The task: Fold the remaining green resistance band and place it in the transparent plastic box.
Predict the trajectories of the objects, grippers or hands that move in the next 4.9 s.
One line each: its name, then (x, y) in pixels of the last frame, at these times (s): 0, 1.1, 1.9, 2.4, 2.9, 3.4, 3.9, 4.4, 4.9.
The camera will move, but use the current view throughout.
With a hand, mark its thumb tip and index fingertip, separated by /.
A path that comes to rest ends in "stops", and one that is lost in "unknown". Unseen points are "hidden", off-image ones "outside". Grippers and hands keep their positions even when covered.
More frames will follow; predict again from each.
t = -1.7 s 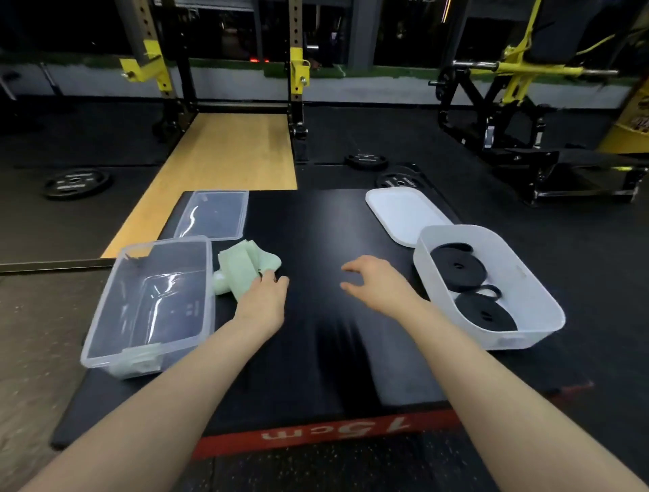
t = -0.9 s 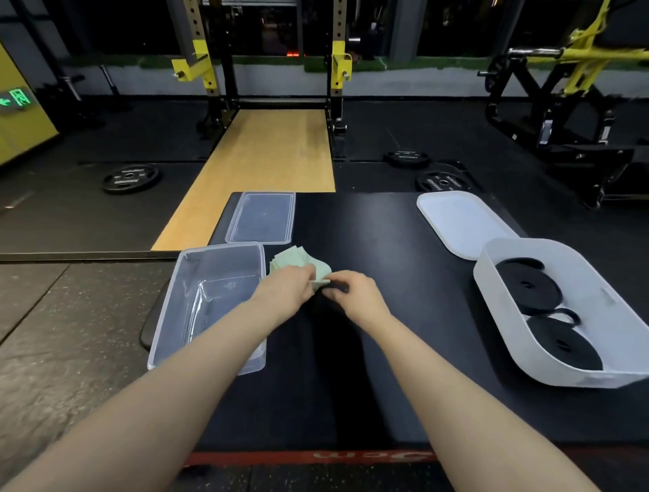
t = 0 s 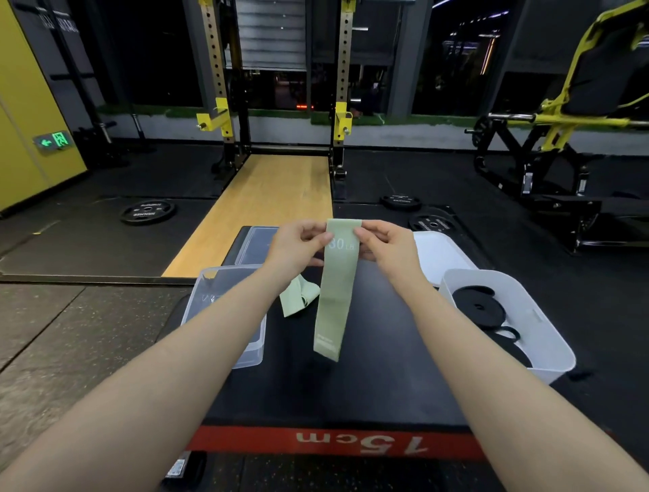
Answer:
light green resistance band: (336, 289) (352, 333) (350, 334) (352, 330) (351, 333) (352, 331) (352, 327) stops
left hand: (329, 233)/(332, 228) (345, 273)/(347, 271) (340, 313)/(345, 304) (351, 381)/(352, 368) (344, 376)/(346, 379) (345, 376)/(345, 373) (343, 361)/(345, 363) (347, 359)/(348, 358) (341, 349)/(344, 354)
right hand: (356, 230)/(352, 225) (363, 270)/(363, 270) (362, 314)/(361, 303) (359, 371)/(355, 365) (360, 380)/(359, 381) (365, 368)/(357, 370) (361, 365)/(357, 365) (359, 358)/(360, 362) (359, 356)/(357, 353)

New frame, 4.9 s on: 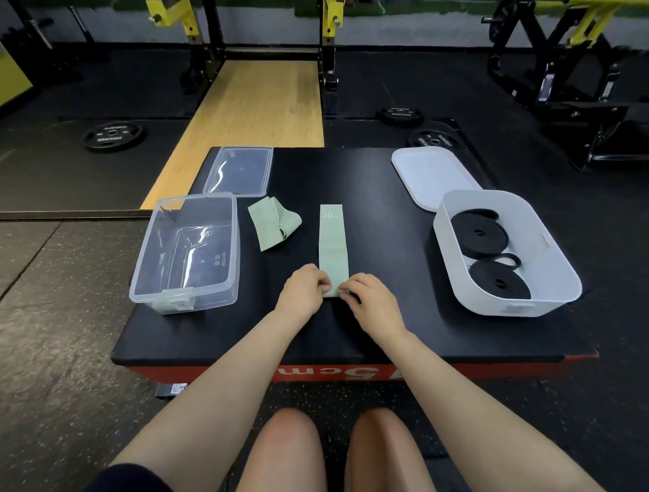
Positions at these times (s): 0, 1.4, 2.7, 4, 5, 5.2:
light green resistance band: (334, 255) (333, 245) (336, 256) (341, 273) (342, 266) (342, 263)
left hand: (322, 284)/(326, 288) (326, 269)/(327, 272) (328, 286)/(328, 278) (330, 280)/(331, 276) (335, 278)/(336, 275) (334, 270)/(336, 270)
right hand: (342, 290)/(340, 287) (340, 263)/(339, 266) (345, 276)/(342, 278) (347, 298)/(345, 285) (346, 276)/(346, 274) (346, 281)/(346, 271)

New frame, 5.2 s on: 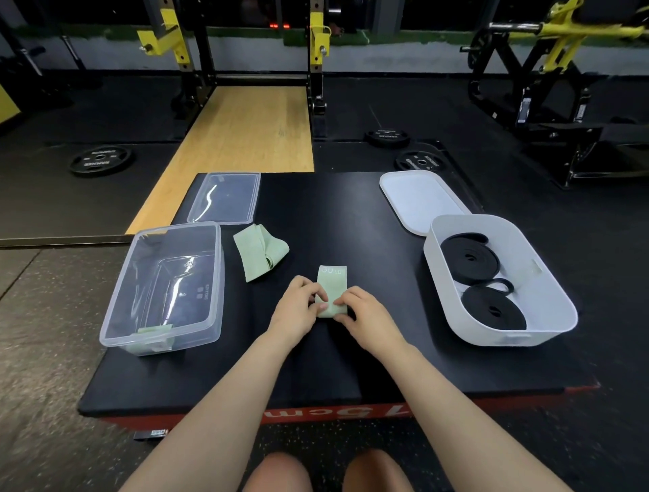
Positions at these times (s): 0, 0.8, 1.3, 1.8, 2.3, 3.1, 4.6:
light green resistance band: (332, 293) (331, 285) (332, 278) (332, 271) (332, 268) (287, 245) hidden
left hand: (323, 302)/(325, 301) (322, 291)/(323, 284) (324, 288)/(325, 278) (326, 271)/(324, 261) (327, 271)/(327, 258) (286, 248)/(288, 239) (180, 325)/(184, 330)
right hand: (336, 313)/(336, 301) (338, 298)/(338, 287) (337, 283)/(335, 274) (338, 275)/(339, 270) (339, 263)/(338, 254) (291, 249)/(291, 237) (191, 313)/(200, 312)

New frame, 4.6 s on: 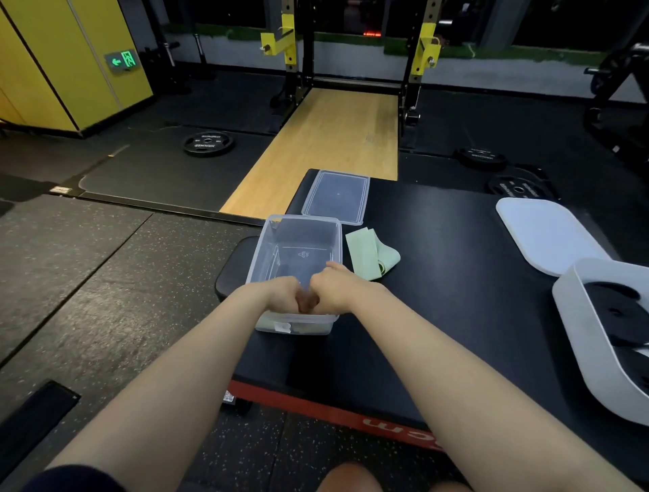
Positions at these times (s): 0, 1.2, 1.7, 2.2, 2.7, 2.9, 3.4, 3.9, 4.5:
light green resistance band: (371, 254) (372, 250) (373, 249) (382, 252) (403, 261) (417, 257) (464, 289) (480, 316) (438, 316)
left hand: (297, 311)/(298, 316) (363, 274)/(368, 266) (371, 281)/(368, 268) (373, 262)/(375, 259) (411, 237)/(405, 219) (420, 243)/(414, 236) (472, 219)/(465, 212) (491, 213)/(497, 210) (441, 239)/(437, 234)
right hand: (312, 303)/(322, 304) (388, 285)/(383, 261) (388, 285)/(379, 270) (396, 278)/(391, 261) (421, 246)/(416, 244) (436, 243)/(431, 238) (497, 230)/(489, 225) (528, 229)/(523, 230) (461, 252)/(458, 251)

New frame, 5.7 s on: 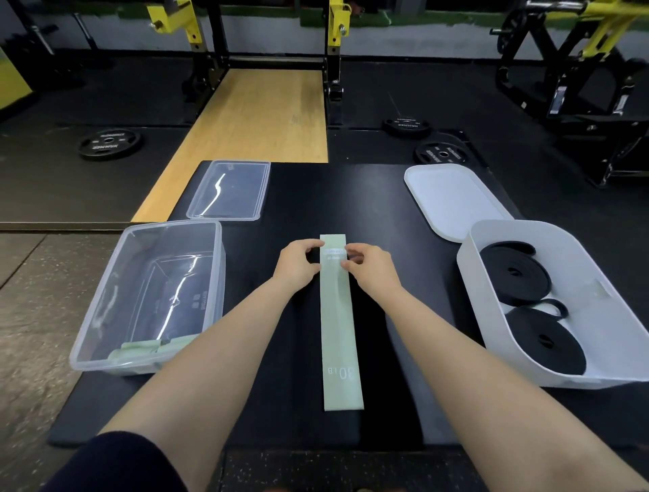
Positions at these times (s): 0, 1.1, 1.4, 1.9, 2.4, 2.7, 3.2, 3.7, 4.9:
light green resistance band: (338, 320) (338, 330) (338, 328) (338, 323) (338, 321) (338, 319) (338, 316) (338, 311) (338, 303)
left hand: (318, 266)/(321, 243) (340, 416)/(339, 394) (334, 393)/(334, 393) (340, 388)/(342, 379) (334, 376)/(333, 378) (329, 370)/(332, 374) (332, 371)/(330, 368) (329, 357)/(335, 357) (337, 351)/(339, 336)
right hand: (344, 260)/(347, 245) (349, 411)/(345, 387) (352, 397)/(348, 390) (353, 380)/(349, 382) (348, 382)/(347, 378) (350, 373)/(346, 373) (354, 364)/(349, 369) (347, 359)/(346, 357) (348, 339)/(346, 337)

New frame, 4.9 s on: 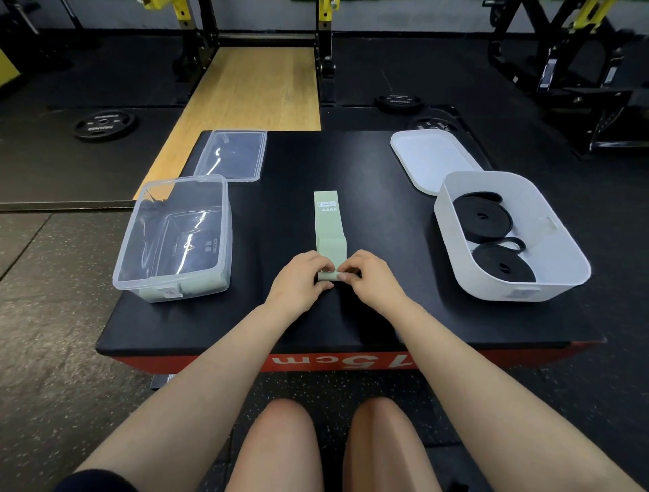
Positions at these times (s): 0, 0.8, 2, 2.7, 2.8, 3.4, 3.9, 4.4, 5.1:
light green resistance band: (331, 240) (325, 258) (328, 259) (328, 254) (327, 252) (327, 247) (327, 242) (325, 243) (333, 273)
left hand: (330, 278)/(332, 267) (327, 292)/(330, 291) (321, 275)/(319, 270) (325, 281)/(325, 275) (325, 279)/(324, 273) (321, 277)/(319, 265) (323, 269)/(323, 252) (317, 266)/(319, 257) (331, 295)/(330, 289)
right hand: (340, 270)/(338, 270) (338, 293)/(337, 287) (339, 294)/(336, 283) (341, 279)/(337, 270) (339, 283)/(338, 271) (338, 267)/(338, 256) (340, 263)/(338, 253) (341, 265)/(341, 254) (349, 295)/(347, 288)

